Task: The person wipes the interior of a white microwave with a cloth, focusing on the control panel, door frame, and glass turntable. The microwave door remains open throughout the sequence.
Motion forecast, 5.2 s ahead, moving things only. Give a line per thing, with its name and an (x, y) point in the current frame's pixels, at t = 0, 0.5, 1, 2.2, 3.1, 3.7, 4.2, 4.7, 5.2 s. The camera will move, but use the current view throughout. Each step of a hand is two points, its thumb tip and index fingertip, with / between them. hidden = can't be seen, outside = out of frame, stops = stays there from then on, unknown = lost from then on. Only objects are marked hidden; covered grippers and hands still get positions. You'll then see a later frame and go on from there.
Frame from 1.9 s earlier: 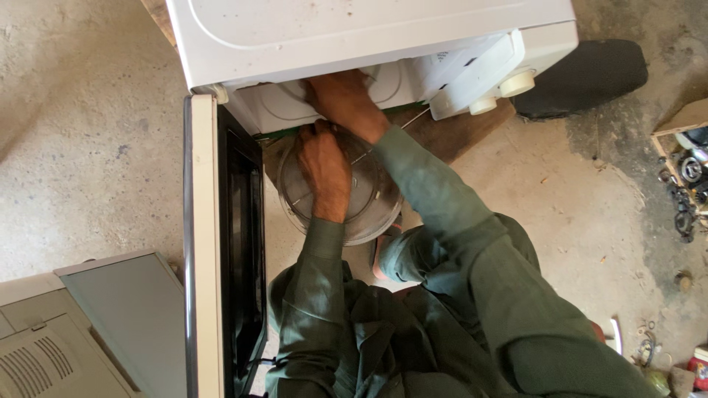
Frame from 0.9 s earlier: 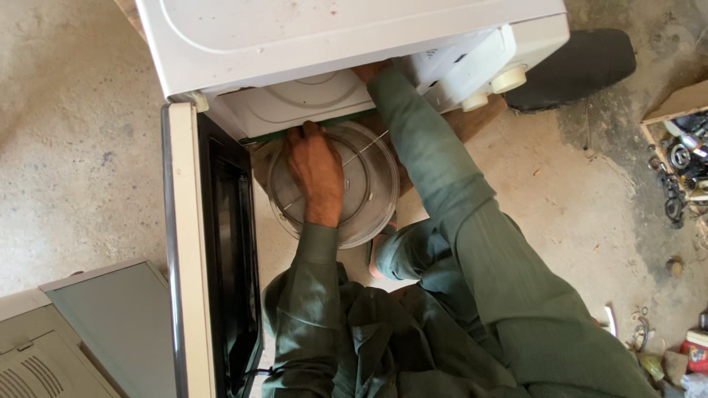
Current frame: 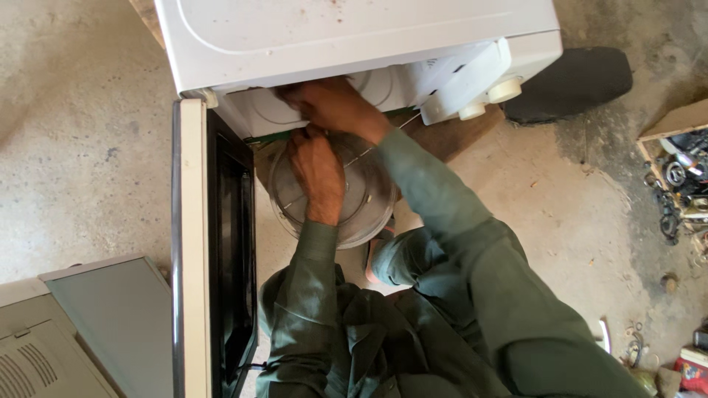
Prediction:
pink cloth: (293, 93) (277, 98) hidden (248, 105) (332, 93) (381, 84) (286, 109) (307, 103) (374, 93)
right hand: (296, 109)/(284, 97) (293, 126)/(281, 116) (292, 46)/(291, 27) (249, 72)/(242, 68) (346, 66)/(340, 66) (399, 69)/(395, 62) (310, 81)/(307, 80) (320, 81)/(312, 73) (388, 87)/(382, 80)

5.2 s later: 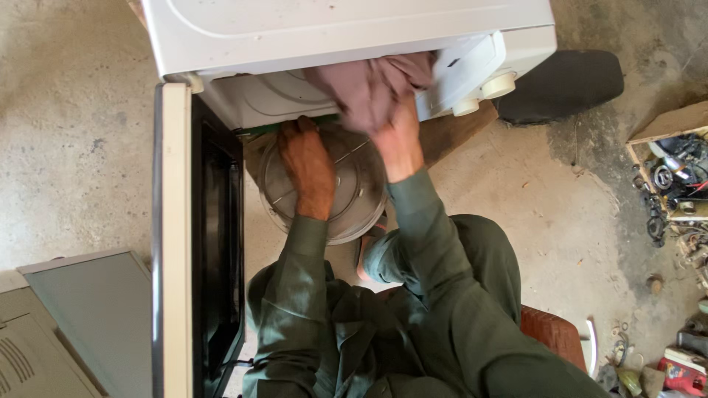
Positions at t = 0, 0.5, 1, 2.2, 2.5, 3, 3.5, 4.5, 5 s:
pink cloth: (371, 86) (336, 75) (257, 80) (356, 67) (285, 115) (341, 96) (295, 98) (243, 100) (251, 123)
left hand: (313, 133)/(307, 125) (312, 141)/(303, 120) (310, 136)/(304, 121) (313, 146)/(301, 128) (313, 151)/(304, 142) (294, 143)/(290, 126) (289, 143)/(291, 128) (261, 130)/(280, 129) (252, 131)/(256, 111)
right hand: (385, 81)/(379, 73) (328, 97)/(327, 64) (267, 75)/(258, 59) (338, 88)/(340, 71) (305, 115)/(301, 93) (354, 115)/(346, 106) (306, 118)/(299, 116) (239, 90)/(237, 72) (252, 118)/(244, 87)

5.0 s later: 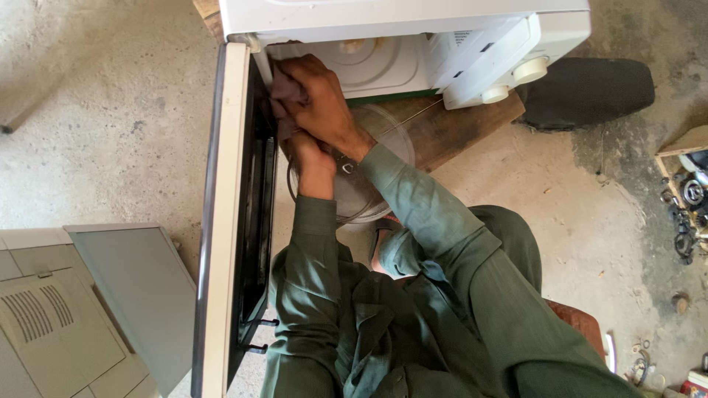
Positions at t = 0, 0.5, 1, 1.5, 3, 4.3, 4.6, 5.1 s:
pink cloth: (285, 97) (287, 102) (270, 77) (419, 50) (428, 105) (429, 109) (428, 135) (427, 124)
turntable roller ring: (334, 174) (334, 174) (334, 174) (334, 174) (334, 174) (334, 174) (344, 174) (381, 156)
left hand: (283, 109)/(288, 92) (296, 108)/(302, 95) (317, 113)/(312, 96) (288, 110)/(300, 112) (292, 107)/(302, 112) (350, 117)/(351, 112) (361, 137)/(361, 128) (354, 106)/(353, 108)
right hand: (287, 93)/(282, 62) (284, 95)/(280, 66) (275, 67)/(276, 45) (431, 42)/(429, 37) (435, 114)/(446, 89) (427, 133)/(437, 111) (441, 121)/(450, 124) (445, 115)/(432, 111)

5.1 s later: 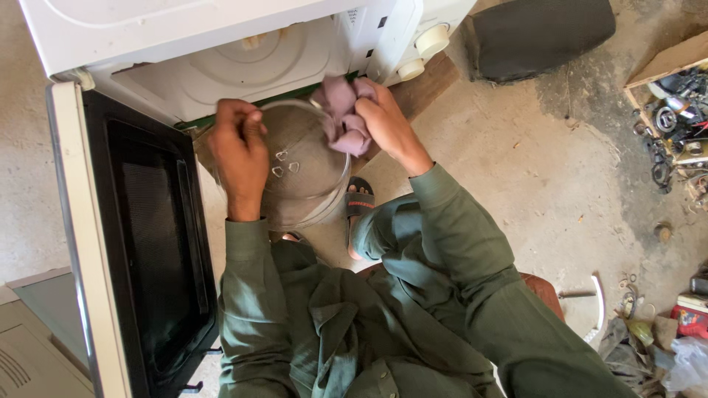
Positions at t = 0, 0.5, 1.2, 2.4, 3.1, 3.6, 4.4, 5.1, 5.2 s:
pink cloth: (344, 115) (321, 133) (319, 119) (331, 125) (331, 113) (331, 112) (341, 91) (307, 117) (296, 133)
turntable roller ring: (290, 160) (293, 137) (287, 130) (305, 149) (291, 123) (291, 123) (257, 93) (265, 91) (264, 93)
left hand: (255, 110)/(254, 113) (249, 108)/(253, 97) (235, 106)/(235, 95) (268, 106)/(281, 113) (230, 92)/(249, 95) (229, 96)/(248, 98) (187, 104)/(205, 89) (203, 112)/(215, 95) (201, 115)/(212, 96)
right hand: (360, 102)/(348, 99) (335, 117)/(316, 105) (320, 99)/(322, 116) (331, 114)/(338, 118) (332, 96)/(330, 110) (329, 93)/(326, 103) (370, 69)/(358, 62) (320, 104)/(307, 107) (309, 118)/(299, 120)

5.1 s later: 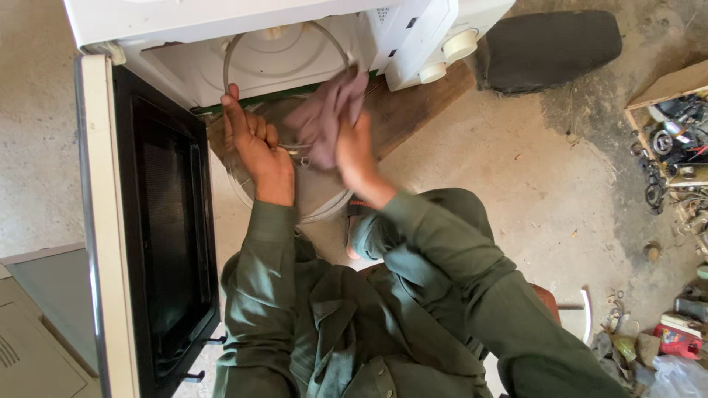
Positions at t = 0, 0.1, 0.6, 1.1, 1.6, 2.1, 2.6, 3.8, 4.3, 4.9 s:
pink cloth: (327, 114) (316, 129) (314, 134) (321, 129) (338, 111) (347, 98) (335, 114) (317, 124) (351, 85) (352, 84)
turntable roller ring: (287, 84) (286, 86) (287, 86) (290, 87) (296, 85) (300, 84) (280, 88) (287, 67) (296, 83) (298, 77)
left hand: (225, 101)/(236, 84) (223, 103)/(234, 85) (225, 101)/(235, 85) (229, 100)/(239, 85) (232, 99)/(244, 83) (237, 99)/(249, 84) (195, 98)/(236, 83) (241, 106)/(266, 112) (212, 88)/(249, 104) (224, 87)/(250, 111)
right hand: (343, 102)/(328, 103) (331, 115)/(320, 116) (327, 123)/(318, 132) (335, 117)/(327, 127) (351, 97)/(339, 109) (361, 81)/(347, 89) (338, 104)/(331, 114) (315, 122)/(318, 125) (353, 76)/(356, 80) (354, 68)/(348, 74)

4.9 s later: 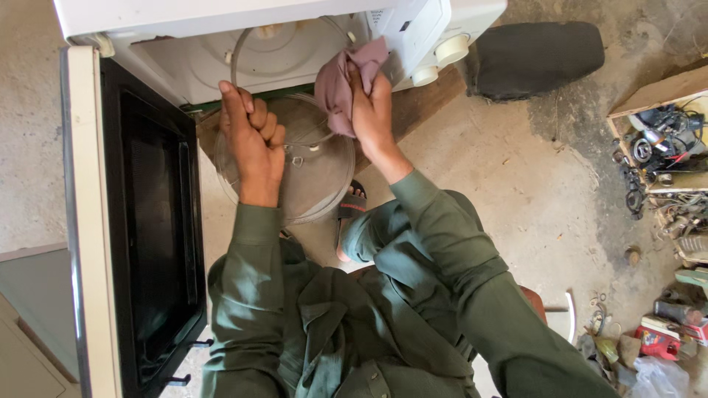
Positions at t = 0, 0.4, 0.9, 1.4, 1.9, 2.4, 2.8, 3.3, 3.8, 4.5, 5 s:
pink cloth: (347, 88) (309, 140) (320, 123) (348, 99) (316, 119) (332, 121) (351, 92) (306, 119) (329, 104) (323, 121) (335, 102)
turntable roller ring: (293, 81) (284, 81) (279, 82) (296, 93) (269, 72) (289, 83) (291, 76) (267, 68) (282, 75) (289, 74) (276, 75)
left hand: (219, 89)/(245, 113) (210, 98)/(239, 117) (206, 93)/(234, 115) (224, 86)/(244, 112) (197, 102)/(237, 109) (223, 106)/(253, 123) (224, 89)/(252, 115) (211, 109)/(248, 115) (215, 96)/(248, 119) (223, 106)/(258, 127) (205, 89)/(237, 108)
right hand: (350, 73)/(344, 78) (313, 130)/(309, 136) (324, 113)/(319, 118) (353, 90)/(344, 92) (321, 109)/(314, 116) (343, 110)/(332, 102) (370, 72)/(353, 73) (320, 125)/(312, 108) (337, 97)/(328, 101) (331, 107)/(325, 114) (339, 90)/(331, 92)

